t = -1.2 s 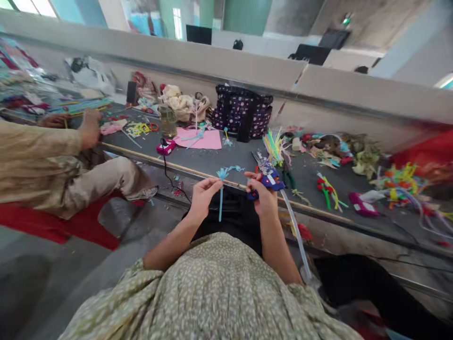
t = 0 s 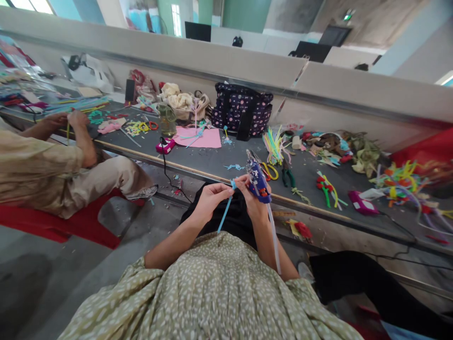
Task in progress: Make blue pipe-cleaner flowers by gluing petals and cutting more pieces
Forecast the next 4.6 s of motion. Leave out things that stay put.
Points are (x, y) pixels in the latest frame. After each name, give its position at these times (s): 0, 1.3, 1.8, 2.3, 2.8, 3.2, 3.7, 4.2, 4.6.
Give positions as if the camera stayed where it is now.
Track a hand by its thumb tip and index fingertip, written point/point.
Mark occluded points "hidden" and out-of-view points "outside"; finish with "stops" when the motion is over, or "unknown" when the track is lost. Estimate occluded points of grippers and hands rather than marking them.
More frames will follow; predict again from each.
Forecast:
blue hot glue gun: (258, 178) (258, 181) (280, 178) (252, 189) (260, 176) (255, 185) (246, 192) (239, 196) (241, 198)
blue pipe-cleaner flower with stem: (231, 192) (233, 193) (229, 190) (212, 177) (208, 173) (210, 175) (214, 179) (215, 180) (218, 182)
left hand: (234, 191)/(233, 194) (235, 192)/(233, 195) (230, 189)/(229, 191) (213, 177)/(213, 179) (212, 175)/(210, 177) (213, 176)/(210, 177) (217, 179)/(214, 181) (217, 180)/(215, 183) (221, 183)/(219, 183)
right hand: (238, 182)/(246, 185) (239, 182)/(241, 183) (260, 177)/(262, 182) (246, 196)/(243, 200) (254, 181)/(250, 186) (244, 190)/(245, 192) (236, 198)/(237, 198) (229, 205)/(234, 205) (231, 204)/(236, 205)

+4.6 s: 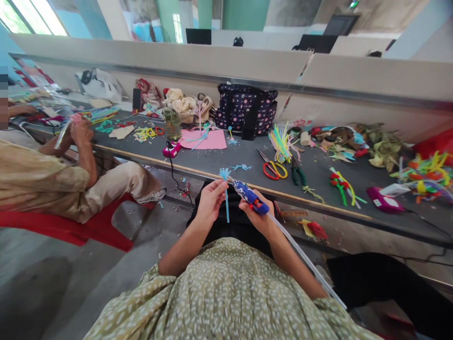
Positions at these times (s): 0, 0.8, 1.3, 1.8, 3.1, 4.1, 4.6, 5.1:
blue hot glue gun: (250, 197) (251, 199) (253, 200) (254, 200) (254, 200) (255, 171) (256, 161) (235, 162)
blue pipe-cleaner flower with stem: (225, 182) (230, 183) (231, 183) (232, 183) (233, 183) (227, 181) (220, 179) (214, 178)
left hand: (228, 183)/(226, 183) (232, 184)/(230, 186) (233, 185)/(231, 188) (234, 185)/(232, 188) (234, 185)/(232, 188) (228, 182)/(226, 186) (221, 180)/(220, 184) (216, 179)/(214, 183)

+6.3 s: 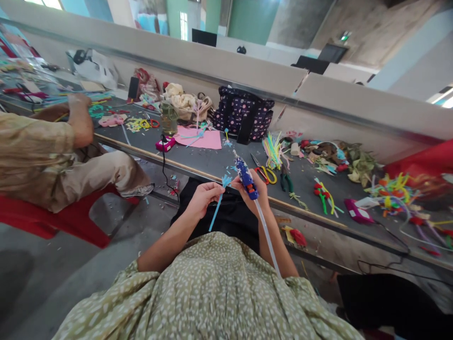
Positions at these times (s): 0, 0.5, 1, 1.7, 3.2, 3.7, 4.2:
blue hot glue gun: (246, 178) (246, 178) (241, 183) (242, 183) (253, 197) (245, 199) (246, 199)
right hand: (234, 185)/(239, 182) (238, 187)/(239, 183) (241, 188)/(238, 186) (242, 188)/(239, 186) (245, 205)/(242, 198) (234, 206)/(235, 208) (234, 205)/(235, 205)

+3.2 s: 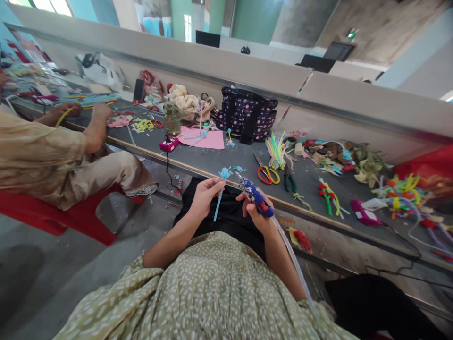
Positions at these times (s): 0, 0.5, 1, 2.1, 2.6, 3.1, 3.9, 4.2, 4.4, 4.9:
blue hot glue gun: (256, 196) (248, 199) (248, 199) (247, 200) (246, 201) (245, 201) (252, 186) (242, 167) (231, 164) (229, 166)
blue pipe-cleaner flower with stem: (223, 182) (224, 182) (225, 182) (225, 183) (225, 182) (225, 183) (215, 177) (211, 176) stops
left hand: (226, 184)/(224, 187) (225, 184)/(224, 186) (226, 184)/(225, 186) (227, 185)/(225, 187) (227, 184)/(226, 187) (227, 184)/(226, 187) (217, 177)/(216, 181) (213, 177)/(212, 181) stops
right hand: (248, 205)/(244, 197) (236, 205)/(238, 207) (236, 204)/(237, 205) (233, 207)/(237, 205) (233, 207)/(238, 208) (233, 207)/(236, 206) (240, 190)/(244, 193) (236, 173)/(239, 173) (231, 170)/(233, 168) (232, 171)/(233, 168)

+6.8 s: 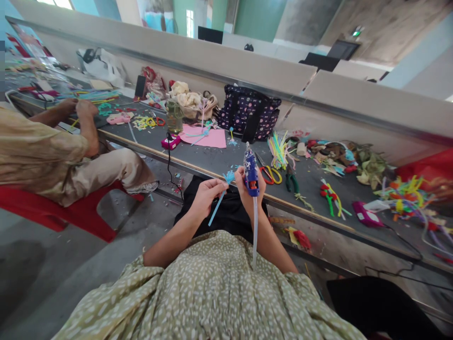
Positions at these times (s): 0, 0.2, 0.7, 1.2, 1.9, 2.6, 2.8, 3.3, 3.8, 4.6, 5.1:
blue hot glue gun: (251, 173) (250, 173) (248, 174) (256, 172) (258, 183) (259, 181) (260, 186) (248, 194) stops
blue pipe-cleaner flower with stem: (226, 185) (226, 185) (226, 186) (225, 184) (218, 177) (217, 176) (218, 176) (220, 177) (223, 178) stops
left hand: (229, 185)/(226, 190) (229, 185)/(226, 190) (229, 186)/(226, 190) (227, 184)/(225, 190) (220, 177)/(218, 181) (220, 177)/(218, 179) (221, 177)/(218, 179) (223, 178)/(221, 180) (225, 179)/(223, 181) stops
right hand: (237, 175)/(241, 176) (237, 175)/(241, 177) (236, 176)/(239, 177) (241, 173)/(244, 174) (250, 185)/(251, 184) (253, 188)/(248, 191) (251, 191)/(248, 192) (237, 201)/(239, 200) stops

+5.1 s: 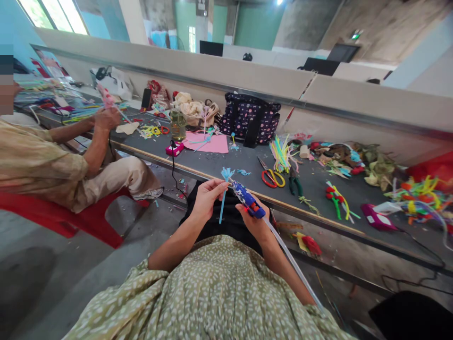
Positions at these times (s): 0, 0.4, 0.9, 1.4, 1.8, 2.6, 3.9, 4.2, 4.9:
blue hot glue gun: (248, 200) (249, 200) (248, 201) (247, 200) (252, 194) hidden (264, 159) stops
blue pipe-cleaner flower with stem: (226, 183) (226, 183) (226, 184) (226, 183) (221, 180) (211, 176) (216, 177) stops
left hand: (228, 185)/(226, 186) (228, 185)/(227, 186) (228, 185)/(227, 186) (228, 185)/(227, 187) (223, 182)/(221, 184) (214, 178)/(212, 180) (218, 179)/(216, 181) stops

